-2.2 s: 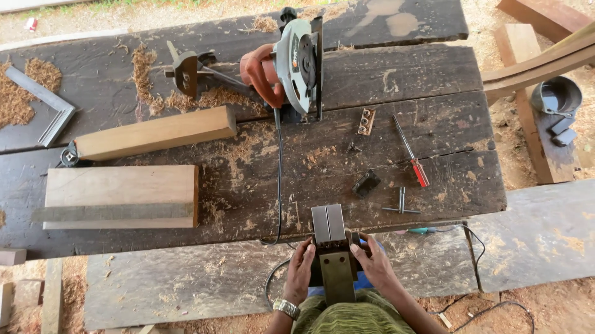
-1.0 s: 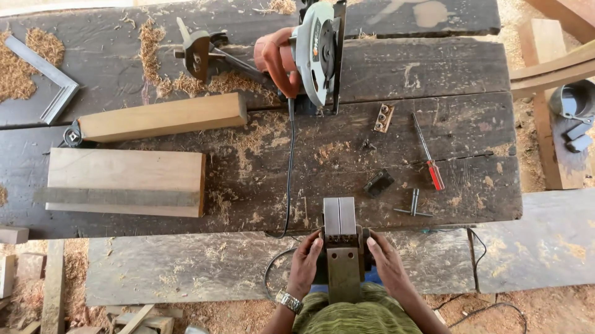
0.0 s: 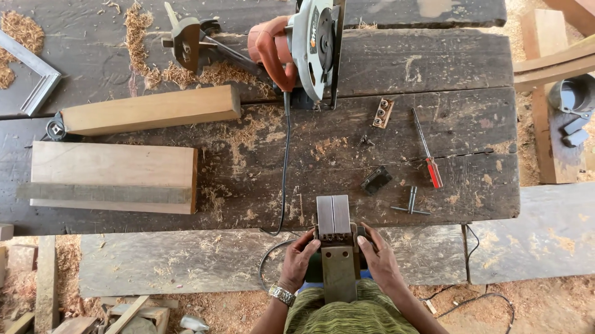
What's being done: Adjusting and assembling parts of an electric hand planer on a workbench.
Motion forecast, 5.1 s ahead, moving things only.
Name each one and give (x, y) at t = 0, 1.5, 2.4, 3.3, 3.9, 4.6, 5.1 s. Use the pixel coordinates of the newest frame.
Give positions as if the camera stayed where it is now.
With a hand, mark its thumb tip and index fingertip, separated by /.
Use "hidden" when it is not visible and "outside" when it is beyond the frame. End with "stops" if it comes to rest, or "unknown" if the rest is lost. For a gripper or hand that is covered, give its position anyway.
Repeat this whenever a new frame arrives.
three-hole blade clamp plate: (382, 113) (382, 113) (382, 113) (382, 113) (380, 110) (343, 160) (334, 158)
right hand: (361, 238)/(364, 223) (347, 245)/(348, 240) (357, 236)/(356, 234) (372, 164)/(394, 147) (378, 122)/(387, 125) (354, 170)/(351, 155) (336, 167)/(338, 156)

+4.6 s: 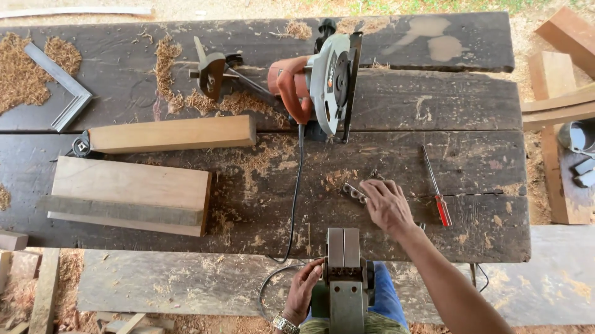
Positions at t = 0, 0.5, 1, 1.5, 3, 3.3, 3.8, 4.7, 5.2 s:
three-hole blade clamp plate: (356, 194) (349, 191) (353, 194) (379, 183) (368, 269) (350, 303) (347, 303) (347, 290) (347, 271)
left hand: (319, 266)/(325, 259) (319, 267)/(325, 260) (318, 266)/(325, 260) (318, 267)/(325, 260) (296, 279)/(297, 274) (305, 279)/(306, 270) (301, 278)/(302, 274) (333, 297)/(326, 294) (333, 282)/(327, 276)
right hand: (365, 201)/(362, 187) (347, 197)/(349, 186) (340, 203)/(369, 185) (366, 196)/(391, 178) (371, 278)/(375, 259) (357, 313)/(361, 291) (363, 308)/(365, 297) (364, 295)/(368, 296) (363, 284)/(367, 278)

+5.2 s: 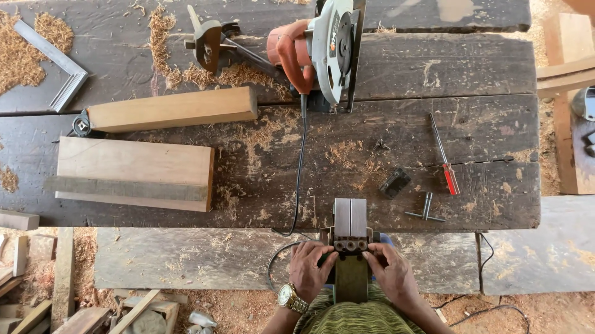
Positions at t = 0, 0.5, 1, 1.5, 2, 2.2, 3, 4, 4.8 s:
small dark bolt: hidden hidden hidden hidden hidden hidden (389, 151) (362, 239) hidden
left hand: (336, 255)/(331, 249) (335, 248)/(331, 242) (335, 246)/(332, 243) (335, 246)/(331, 244) (334, 245)/(329, 243) (332, 241)/(325, 235) (334, 240)/(326, 224) (341, 238)/(331, 219) (343, 238)/(333, 219)
right hand: (366, 256)/(371, 251) (368, 253)/(371, 246) (367, 255)/(370, 244) (363, 257)/(363, 242) (364, 253)/(363, 241) (384, 220)/(383, 219) (388, 149)/(394, 144) (368, 244)/(367, 238) (368, 244)/(368, 238)

